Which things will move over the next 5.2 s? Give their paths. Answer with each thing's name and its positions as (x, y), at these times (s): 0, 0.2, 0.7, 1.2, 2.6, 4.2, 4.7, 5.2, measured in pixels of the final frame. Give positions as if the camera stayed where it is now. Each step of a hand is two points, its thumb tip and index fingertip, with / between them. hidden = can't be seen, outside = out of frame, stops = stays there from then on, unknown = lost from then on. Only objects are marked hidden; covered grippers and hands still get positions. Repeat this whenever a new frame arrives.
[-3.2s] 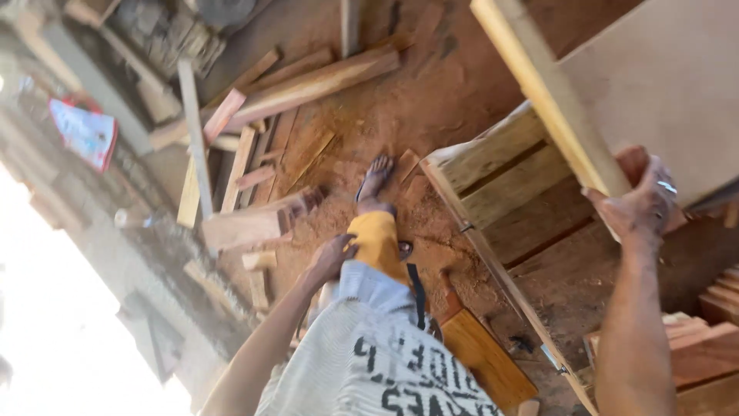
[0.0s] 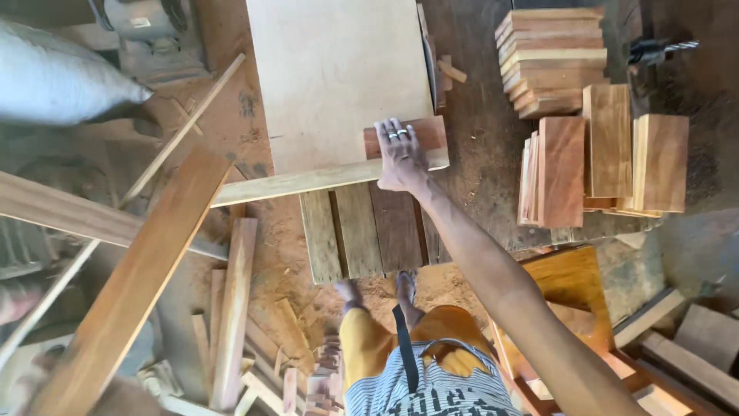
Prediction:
plywood sled with pale wooden fence: (341, 75) (342, 65) (338, 66) (340, 63) (341, 52) (338, 49) (337, 50) (330, 37)
long reddish-brown plank: (139, 283) (174, 231) (259, 190) (308, 181) (255, 201) (243, 207) (250, 208) (243, 194)
short reddish board with dark spots: (405, 138) (404, 140) (402, 140) (401, 141) (404, 128) (400, 125) (401, 124) (398, 111)
left hand: (28, 413)/(54, 366) (40, 304)/(81, 277) (270, 172)/(232, 185) (315, 149)/(279, 180) (256, 194)/(207, 204) (211, 212)/(162, 222) (217, 204)/(208, 228) (153, 215)/(146, 215)
right hand: (383, 177)/(382, 122) (381, 180)/(382, 123) (374, 184)/(378, 126) (375, 182)/(380, 123) (374, 175)/(380, 113) (369, 170)/(378, 109) (375, 168)/(377, 107) (373, 144)/(374, 94)

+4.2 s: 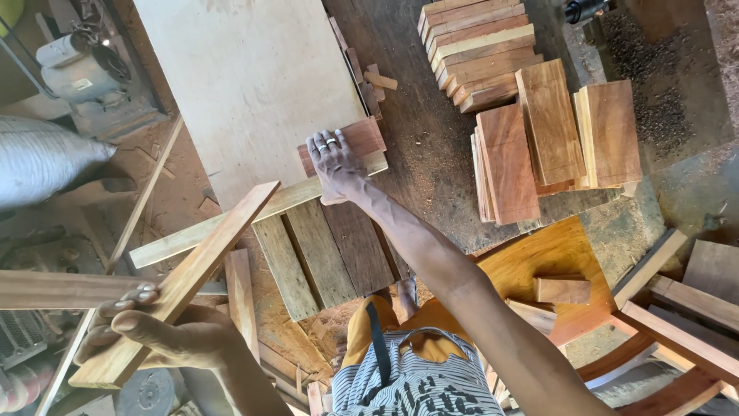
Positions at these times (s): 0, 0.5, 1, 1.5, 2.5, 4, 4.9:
plywood sled with pale wooden fence: (254, 87) (254, 87) (246, 73) (246, 59) (258, 114) (248, 99) (247, 101)
long reddish-brown plank: (187, 277) (190, 283) (164, 291) (229, 290) (304, 289) (316, 285) (316, 285)
short reddish board with dark spots: (341, 146) (341, 145) (336, 130) (327, 110) (345, 167) (329, 169) (336, 171)
left hand: (125, 319)/(86, 333) (121, 318)/(125, 336) outside unknown
right hand: (320, 198)/(313, 135) (326, 194)/(312, 134) (321, 168)/(306, 120) (316, 158)/(300, 99) (333, 210)/(318, 154) (321, 220)/(307, 196) (317, 221)/(308, 159)

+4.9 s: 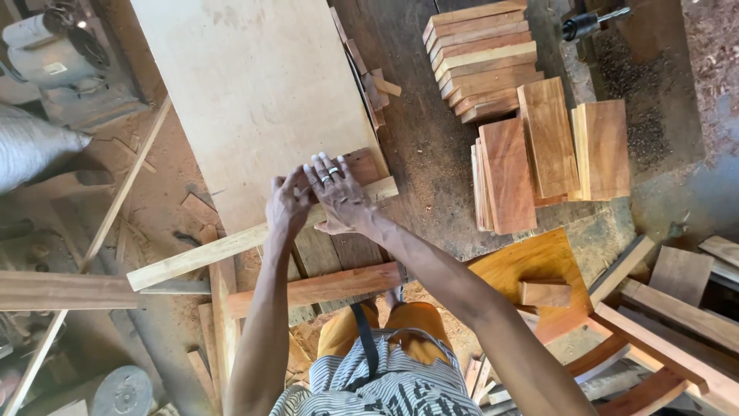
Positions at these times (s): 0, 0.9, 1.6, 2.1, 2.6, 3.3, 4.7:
plywood sled with pale wooden fence: (248, 102) (264, 117) (264, 118) (261, 115) (258, 110) stops
short reddish board with dark spots: (337, 176) (346, 170) stops
left hand: (307, 189)/(297, 167) (309, 183)/(306, 162) stops
right hand: (317, 225)/(309, 163) (320, 226)/(317, 161) (325, 200)/(315, 156) (323, 216)/(314, 158) (321, 211)/(314, 155) (327, 183)/(314, 159) (321, 219)/(316, 156)

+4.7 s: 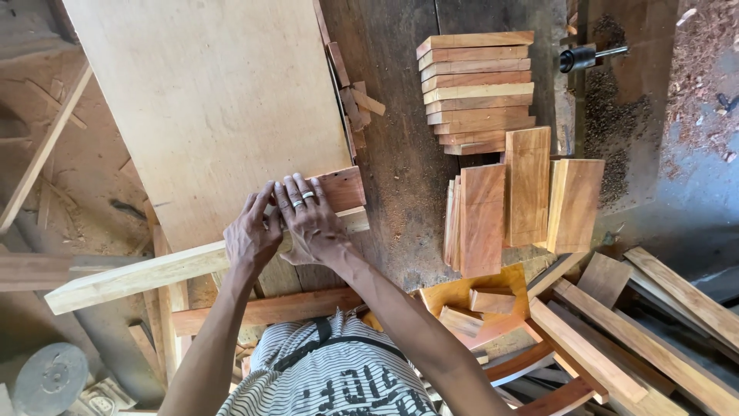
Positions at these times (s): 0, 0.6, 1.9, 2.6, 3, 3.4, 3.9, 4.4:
plywood sled with pale wooden fence: (217, 118) (223, 129) (220, 123) (219, 123) (219, 122) (221, 125) (221, 130) (225, 133)
left hand: (277, 209)/(272, 183) (276, 210)/(272, 181) (280, 211)/(276, 189) (285, 239)/(277, 191) (287, 264)/(296, 187) (280, 253)/(293, 187) stops
right hand: (283, 251)/(283, 183) (276, 242)/(282, 183) (295, 244)/(282, 186) (284, 234)/(285, 186) (283, 230)/(284, 185) (284, 244)/(297, 190) (297, 213)/(289, 185) (277, 246)/(303, 209)

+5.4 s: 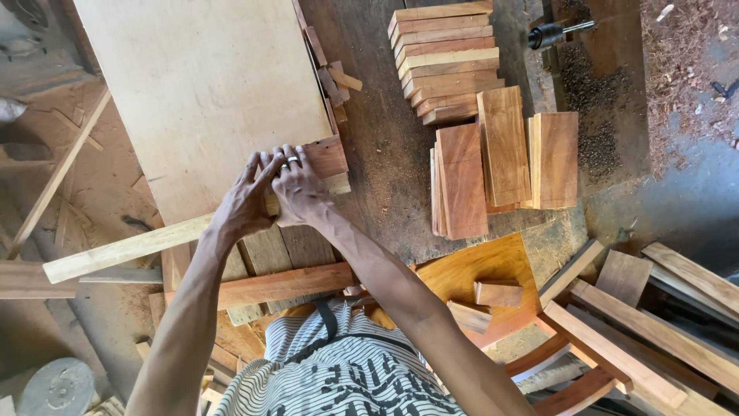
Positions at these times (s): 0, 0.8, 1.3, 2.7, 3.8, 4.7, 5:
plywood sled with pale wooden fence: (202, 98) (200, 75) (181, 46) (177, 12) (198, 70) stops
short reddish board with dark spots: (303, 163) (300, 147) (297, 138) (299, 159) (382, 267) (477, 334) (477, 334)
smooth red-brown board: (462, 180) (462, 180) (462, 180) (462, 180) (462, 180) (447, 246) (389, 250)
left hand: (269, 223)/(279, 156) (267, 204)/(272, 134) (262, 191)/(274, 124) (272, 211)/(278, 147) (395, 302)/(385, 291) (436, 287)/(431, 238) (366, 272)/(372, 240)
right hand: (274, 216)/(273, 154) (267, 196)/(282, 150) (267, 183)/(264, 121) (268, 210)/(274, 150) (404, 306)/(403, 290) (434, 329)/(430, 331) (425, 291)/(421, 289)

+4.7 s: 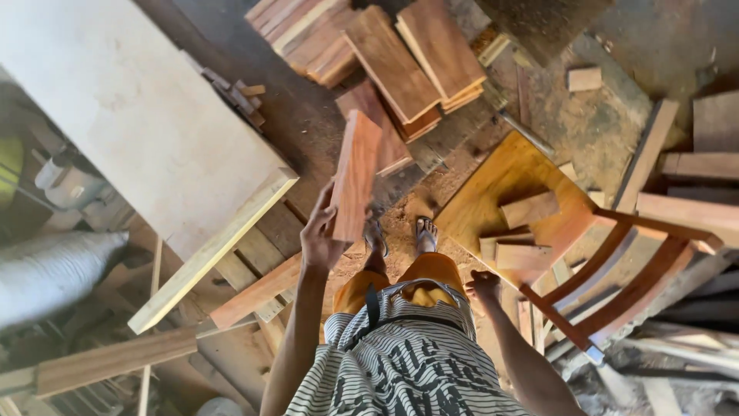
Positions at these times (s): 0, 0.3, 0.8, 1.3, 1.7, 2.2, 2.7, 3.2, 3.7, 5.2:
plywood sled with pale wooden fence: (144, 121) (144, 121) (144, 121) (144, 121) (144, 121) (144, 121) (144, 121) (157, 153) (158, 156) (156, 150)
smooth red-brown board: (356, 176) (314, 203) (236, 185) (241, 183) (264, 171) (259, 168) (253, 163) (262, 162) (264, 161) (254, 157)
left hand: (339, 212)/(336, 175) (284, 227)/(294, 201) (205, 188)/(216, 180) (216, 183)/(221, 175) (244, 173)/(242, 164) (237, 192)/(219, 177) (232, 192)/(221, 174) (225, 192)/(218, 174) (226, 194)/(219, 175) (242, 219)/(209, 169)
right hand: (470, 269)/(469, 273) (405, 231)/(406, 232) (399, 259)/(404, 257) (392, 259)/(398, 256) (379, 258)/(384, 257) (264, 237)/(271, 235) (226, 217)/(210, 186) (250, 201)/(215, 168) (253, 210)/(220, 170) (247, 219)/(223, 167)

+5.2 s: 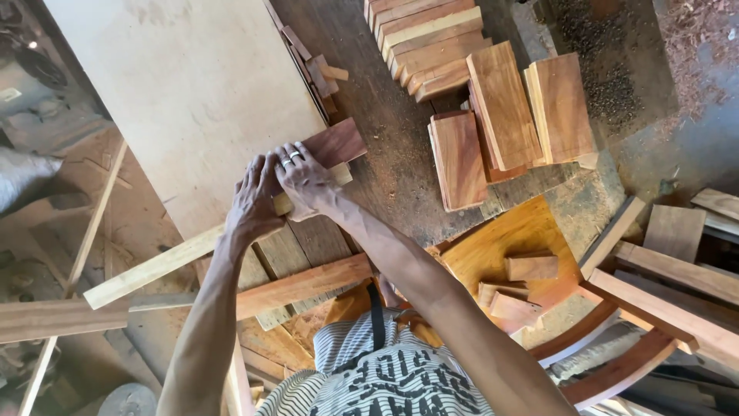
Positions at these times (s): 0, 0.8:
plywood sled with pale wooden fence: (191, 104) (176, 77)
smooth red-brown board: (314, 153) (304, 136)
left hand: (285, 219)/(267, 153) (277, 203)/(261, 134)
right hand: (290, 220)/(280, 154) (281, 199)/(271, 137)

